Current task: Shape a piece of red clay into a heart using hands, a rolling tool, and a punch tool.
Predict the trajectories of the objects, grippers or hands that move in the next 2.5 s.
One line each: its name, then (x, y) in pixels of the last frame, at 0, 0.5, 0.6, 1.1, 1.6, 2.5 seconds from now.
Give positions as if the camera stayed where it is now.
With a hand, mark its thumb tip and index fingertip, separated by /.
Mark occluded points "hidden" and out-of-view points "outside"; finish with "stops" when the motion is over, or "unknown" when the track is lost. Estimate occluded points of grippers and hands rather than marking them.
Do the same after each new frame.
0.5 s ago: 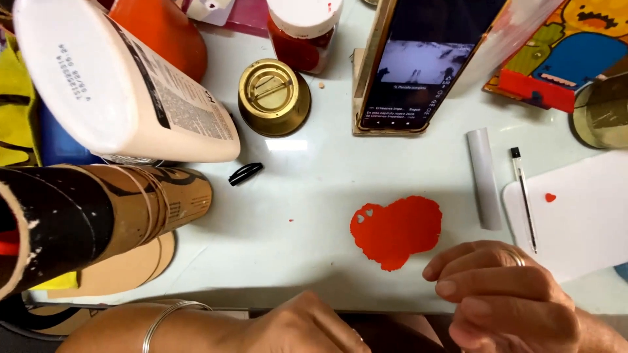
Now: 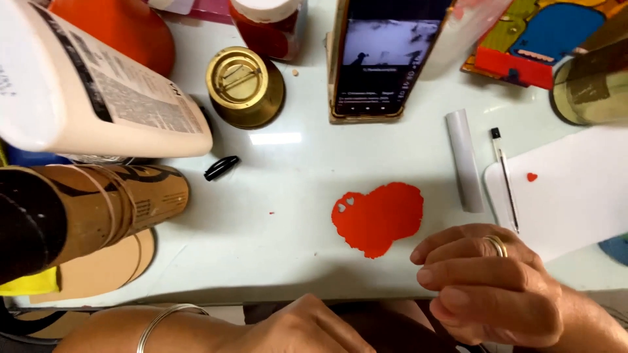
small metal punch tool: hidden hidden hidden (376, 209) (375, 197) (404, 166)
right hand: (441, 307)/(450, 295) (451, 351)/(453, 352) outside (378, 212)/(384, 194) (376, 204)/(383, 191) (416, 161)/(405, 147)

